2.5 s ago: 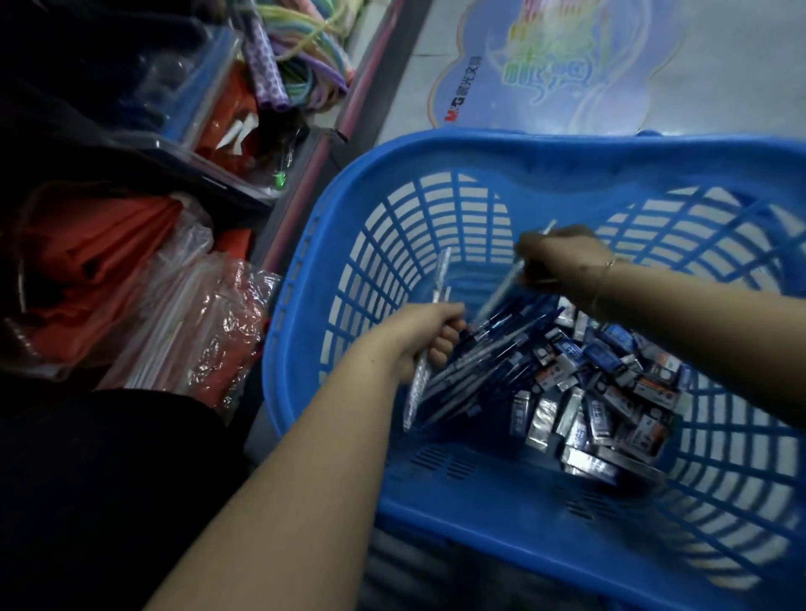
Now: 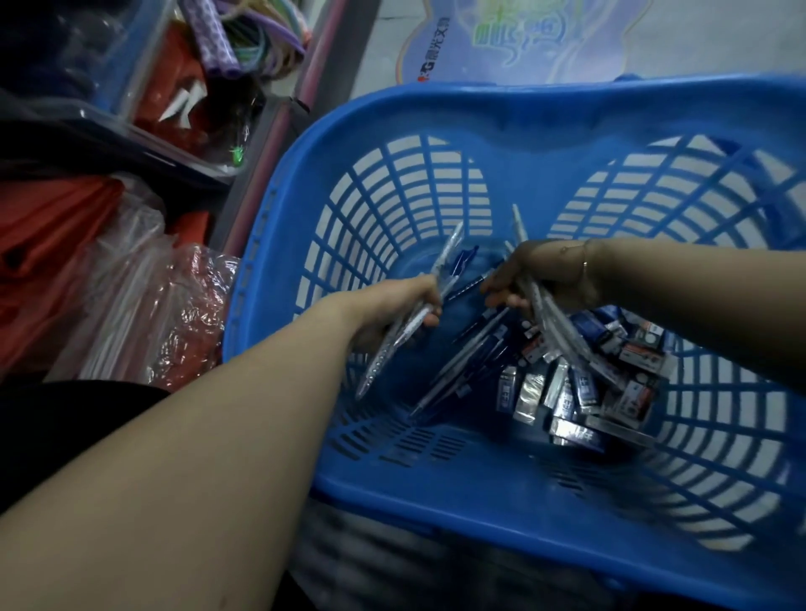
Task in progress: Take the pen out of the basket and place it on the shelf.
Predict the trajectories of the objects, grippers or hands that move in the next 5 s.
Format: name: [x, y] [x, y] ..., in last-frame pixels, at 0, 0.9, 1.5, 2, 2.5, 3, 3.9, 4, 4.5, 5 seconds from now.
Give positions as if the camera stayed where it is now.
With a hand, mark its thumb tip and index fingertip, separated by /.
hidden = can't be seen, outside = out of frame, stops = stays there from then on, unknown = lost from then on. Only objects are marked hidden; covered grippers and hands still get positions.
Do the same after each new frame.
bunch of white pens: [411, 317] [470, 339] [460, 326] [455, 325] [414, 328] [452, 325] [487, 337] [477, 331] [428, 280] hidden
bunch of white pens: [544, 300] [501, 289] [542, 313] [552, 319] [511, 312] [562, 291] [552, 307] [551, 304] [509, 281] hidden
left hand: [443, 302]/[439, 316] [450, 368]/[441, 360] [452, 356]/[430, 342] [430, 350]/[419, 338] [468, 330]/[455, 332] [451, 347]/[438, 354] [473, 360]/[464, 345] [475, 351]/[463, 344] [466, 255]/[455, 267] unknown
right hand: [488, 285]/[486, 290] [511, 308]/[506, 299] [501, 317]/[508, 328] [513, 313]/[523, 316] [463, 282]/[461, 299] [530, 285]/[537, 286] [530, 303]/[530, 303] [529, 302]/[528, 302] [464, 277]/[460, 282] unknown

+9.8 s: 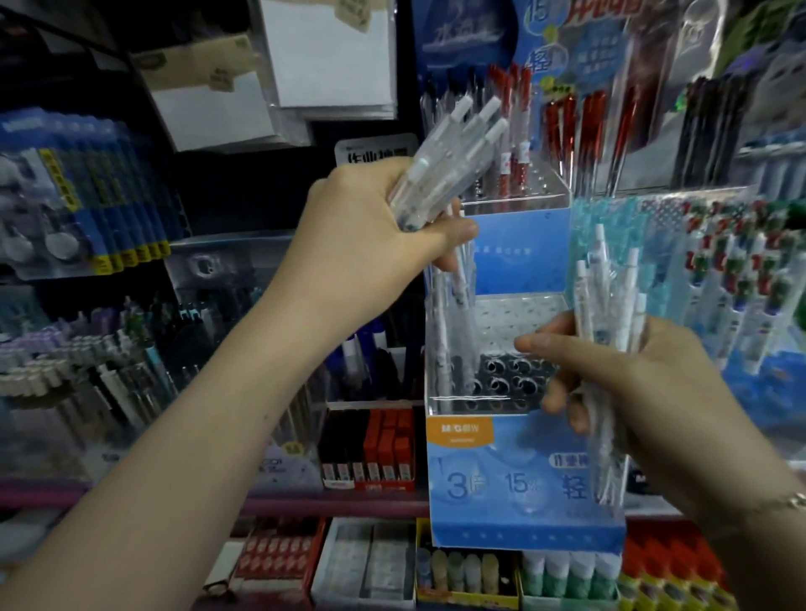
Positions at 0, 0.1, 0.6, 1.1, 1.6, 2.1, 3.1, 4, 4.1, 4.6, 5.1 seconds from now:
bunch of white pens: [435, 176] [438, 174] [459, 200] [439, 180] [424, 336] [352, 173] [484, 250] [430, 19] [495, 52] [503, 182] [474, 136]
bunch of white pens: [609, 359] [600, 357] [522, 357] [562, 349] [548, 437] [590, 332] [568, 373] [661, 237] [635, 222] [605, 280] [570, 233]
white patterned pen: [463, 296] [462, 294] [457, 325] hidden hidden hidden hidden hidden hidden hidden hidden
left hand: [470, 226]/[447, 221] [470, 223]/[450, 219] [486, 257]/[445, 253] [465, 211]/[444, 225] [500, 331]/[488, 348] [438, 191]/[426, 207] [494, 283]/[463, 288] [525, 55]/[502, 74] [539, 103]/[518, 111] [506, 231]/[459, 200] [554, 131]/[544, 154]
right hand: [526, 336]/[540, 345] [515, 334]/[530, 340] [461, 356]/[475, 338] [502, 324]/[503, 309] [490, 410]/[459, 400] [518, 330]/[506, 336] [517, 340]/[500, 326] [606, 174]/[583, 239] [593, 148]/[575, 231] [552, 221]/[551, 247] [497, 225]/[543, 226]

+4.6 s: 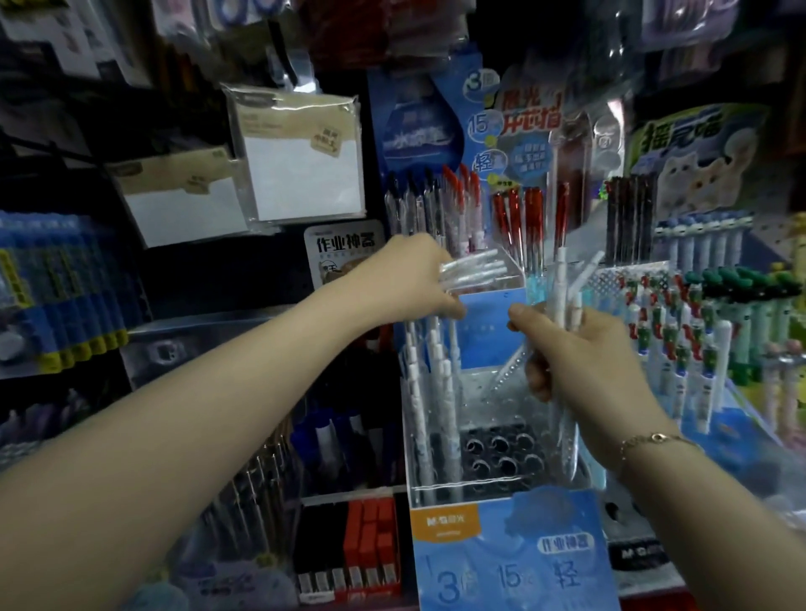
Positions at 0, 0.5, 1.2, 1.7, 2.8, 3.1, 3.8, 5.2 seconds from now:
bunch of white pens: [463, 271] [436, 240] [448, 225] [448, 218] [468, 256] [448, 229] [463, 241] [400, 305]
bunch of white pens: [564, 359] [529, 326] [577, 330] [588, 319] [608, 261] [589, 274] [600, 352] hidden
left hand: [470, 313]/[425, 288] [504, 238]/[498, 255] [482, 254]/[452, 259] [478, 256]/[448, 256] [528, 295]/[508, 292] [529, 260]/[497, 259] [476, 287]/[462, 289] [468, 287]/[470, 308]
right hand: [511, 307]/[513, 329] [464, 320]/[505, 319] [529, 284]/[508, 323] [531, 293]/[530, 345] [522, 241]/[533, 251] [502, 280]/[514, 306] [529, 368]/[553, 352] [483, 333]/[493, 327]

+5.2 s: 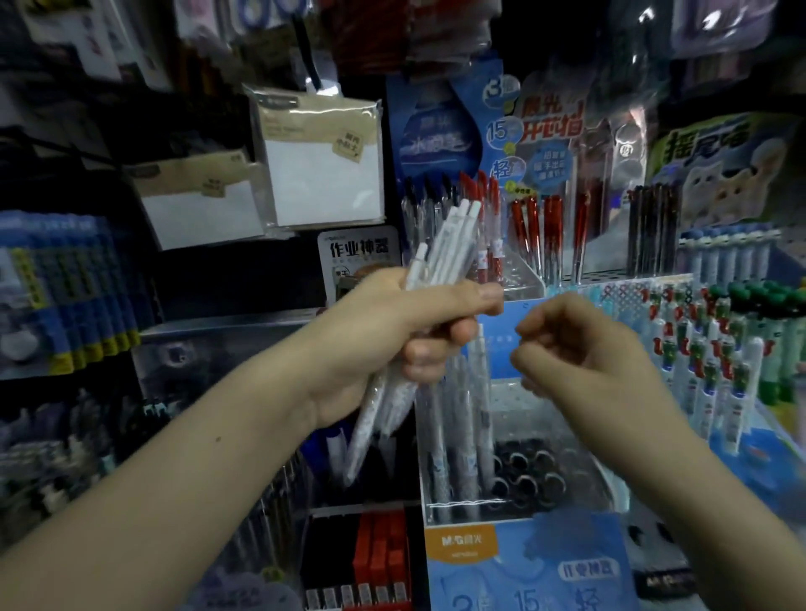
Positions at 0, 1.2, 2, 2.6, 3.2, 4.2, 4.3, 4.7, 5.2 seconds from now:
bunch of white pens: [422, 315] [402, 471] [487, 287] [514, 316] [507, 330] [435, 330] [444, 370] [459, 509] [459, 300]
white patterned pen: hidden [521, 451] [495, 379] [499, 401] [493, 410] hidden hidden hidden hidden
white patterned pen: hidden [558, 460] [571, 404] [574, 418] [542, 415] hidden hidden hidden hidden
left hand: [494, 298]/[494, 320] [478, 475]/[480, 485] [524, 321]/[529, 250] [539, 367]/[530, 319] [528, 382]/[516, 365] [527, 334]/[521, 374] [538, 372]/[540, 415] [585, 483]/[592, 534] [515, 176]/[486, 265]
right hand: [504, 345]/[515, 339] [536, 364]/[528, 382] [567, 350]/[567, 362] [564, 407]/[577, 384] [534, 414]/[535, 384] [543, 362]/[512, 338] [548, 370]/[495, 346] [549, 446]/[507, 450] [586, 232]/[583, 250]

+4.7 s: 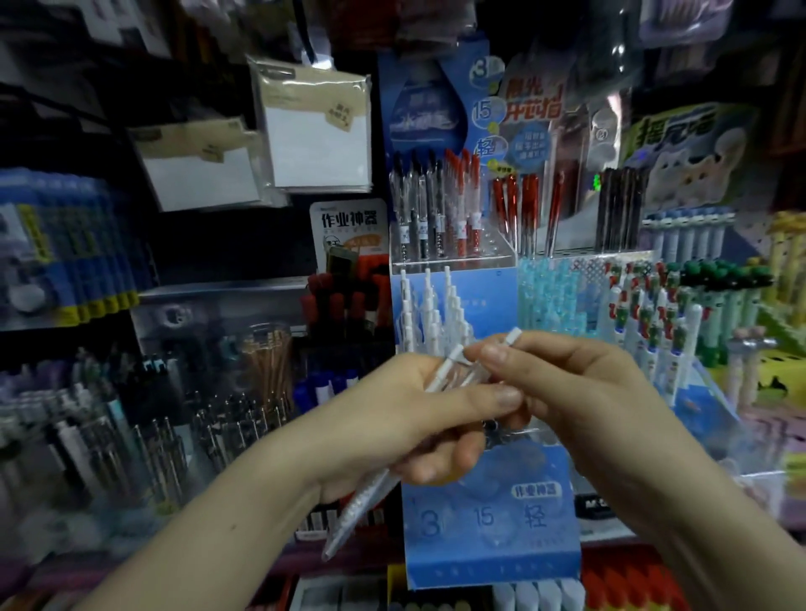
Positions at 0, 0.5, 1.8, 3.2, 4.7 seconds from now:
bunch of white pens: [422, 416] [428, 249] [479, 279] [485, 303] [468, 313]
left hand: [520, 393]/[523, 432] [474, 144]/[452, 222] [509, 280]/[491, 266] [511, 293]/[490, 276] [469, 269]/[473, 274]
right hand: [491, 361]/[464, 376] [544, 201]/[542, 218] [479, 321]/[472, 313] [474, 332]/[490, 342] [479, 320]/[471, 319]

